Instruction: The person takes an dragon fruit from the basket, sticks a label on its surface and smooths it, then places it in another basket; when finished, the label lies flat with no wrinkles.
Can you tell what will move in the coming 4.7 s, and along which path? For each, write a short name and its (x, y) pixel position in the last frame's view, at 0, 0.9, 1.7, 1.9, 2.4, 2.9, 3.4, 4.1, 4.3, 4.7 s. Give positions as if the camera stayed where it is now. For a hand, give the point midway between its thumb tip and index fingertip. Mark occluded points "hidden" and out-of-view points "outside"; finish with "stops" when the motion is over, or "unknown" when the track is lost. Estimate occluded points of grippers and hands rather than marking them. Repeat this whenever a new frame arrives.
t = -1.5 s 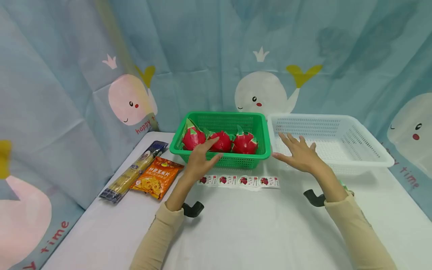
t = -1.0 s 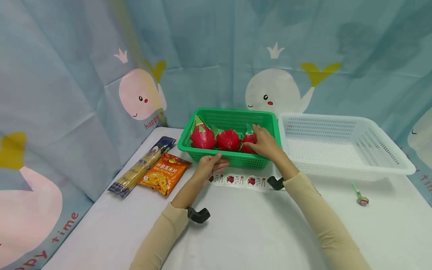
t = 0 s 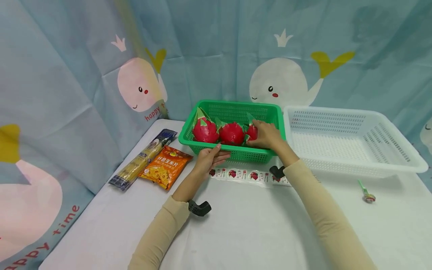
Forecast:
red dragon fruit: (255, 133) (273, 176) (257, 214) (257, 214) (262, 212) stops
white label backing strip: (246, 176) (246, 176) (246, 176) (246, 176) (249, 174) (248, 175) (247, 175) (254, 174) (259, 174) (268, 175)
dragon fruit sticker label: (217, 173) (217, 173) (217, 173) (217, 173) (217, 173) (217, 171) (218, 168) (229, 168) (237, 166) (249, 168)
dragon fruit sticker label: (237, 174) (237, 174) (237, 174) (237, 174) (237, 174) (237, 173) (240, 173) (251, 173) (256, 173) (263, 174)
left hand: (220, 148) (218, 146) (218, 146) (217, 146) (216, 145) (213, 158) (205, 159) (217, 160) (226, 158) (240, 159)
right hand: (246, 131) (264, 174) (246, 224) (247, 223) (270, 173) (266, 176) (267, 181) (279, 179) (271, 172) (248, 162)

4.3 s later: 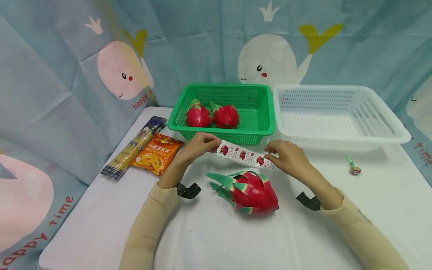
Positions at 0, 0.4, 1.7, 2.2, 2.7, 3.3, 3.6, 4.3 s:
dragon fruit sticker label: (228, 151) (239, 152) (256, 146) (256, 154) (266, 159) (270, 196) stops
left hand: (216, 144) (230, 144) (213, 146) (247, 148) (254, 159) (257, 199) (253, 199) (257, 194)
right hand: (261, 155) (238, 146) (252, 140) (251, 144) (271, 159) (271, 191) (269, 191) (271, 188)

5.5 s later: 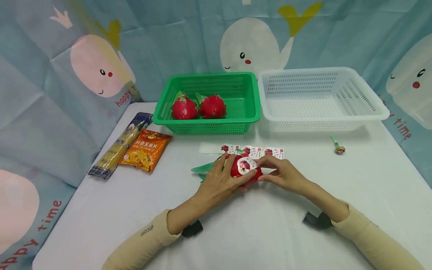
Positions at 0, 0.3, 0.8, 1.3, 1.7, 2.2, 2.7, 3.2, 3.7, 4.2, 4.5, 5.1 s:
red dragon fruit: (242, 170) (241, 169) (241, 171) (239, 172) (235, 173) (236, 176) (237, 174) (273, 131) (334, 94) (333, 107) stops
dragon fruit sticker label: (246, 166) (245, 163) (245, 165) (245, 167) (243, 170) (245, 178) (249, 175) (291, 137) (339, 103) (340, 113) stops
left hand: (246, 180) (243, 179) (238, 175) (236, 182) (210, 152) (184, 122) stops
right hand: (254, 175) (251, 175) (251, 174) (245, 168) (225, 167) (218, 169) (221, 163) (269, 114) (337, 75) (338, 93) (336, 94) (313, 82)

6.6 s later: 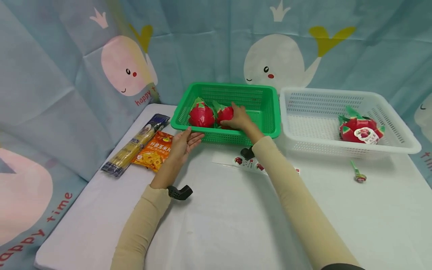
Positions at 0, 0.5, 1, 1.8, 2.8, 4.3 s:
red dragon fruit: (227, 116) (240, 109) (255, 110) (252, 191) stops
white label backing strip: (254, 164) (254, 164) (254, 164) (254, 164) (256, 165) (263, 161)
dragon fruit sticker label: (243, 162) (243, 162) (243, 162) (243, 162) (243, 162) (253, 156)
left hand: (189, 128) (188, 128) (187, 129) (188, 128) (188, 128) (224, 146)
right hand: (223, 111) (236, 102) (251, 105) (250, 194) (274, 164) (280, 164)

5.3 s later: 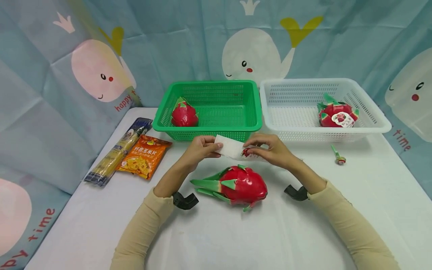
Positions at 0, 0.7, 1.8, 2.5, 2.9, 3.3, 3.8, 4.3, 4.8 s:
white label backing strip: (252, 154) (251, 153) (242, 162) stops
dragon fruit sticker label: (248, 152) (253, 149) (244, 152) (253, 175) (254, 184) (252, 183) stops
left hand: (219, 146) (210, 149) (235, 148) (239, 180) (240, 188) (232, 186) (246, 187) (245, 191) (251, 194)
right hand: (242, 152) (250, 144) (244, 138) (257, 165) (256, 172) (251, 173) (252, 173) (253, 180) (256, 188)

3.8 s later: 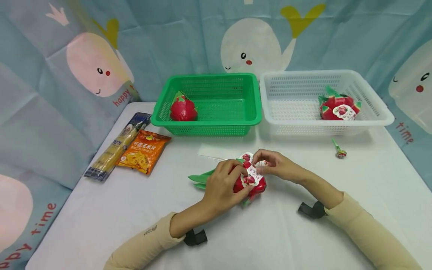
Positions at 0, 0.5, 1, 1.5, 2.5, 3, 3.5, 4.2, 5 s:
red dragon fruit: (242, 180) (242, 179) (243, 179) (241, 177) (238, 179) (239, 181) (243, 180) (297, 95) (304, 112)
dragon fruit sticker label: (252, 177) (252, 178) (250, 177) (248, 173) (250, 177) (249, 182) (253, 180) (308, 99) (308, 114)
left hand: (245, 182) (244, 187) (250, 189) (243, 188) (201, 133) (184, 123) stops
right hand: (251, 168) (252, 175) (255, 183) (255, 182) (237, 172) (223, 177) (228, 174) (297, 79) (302, 108)

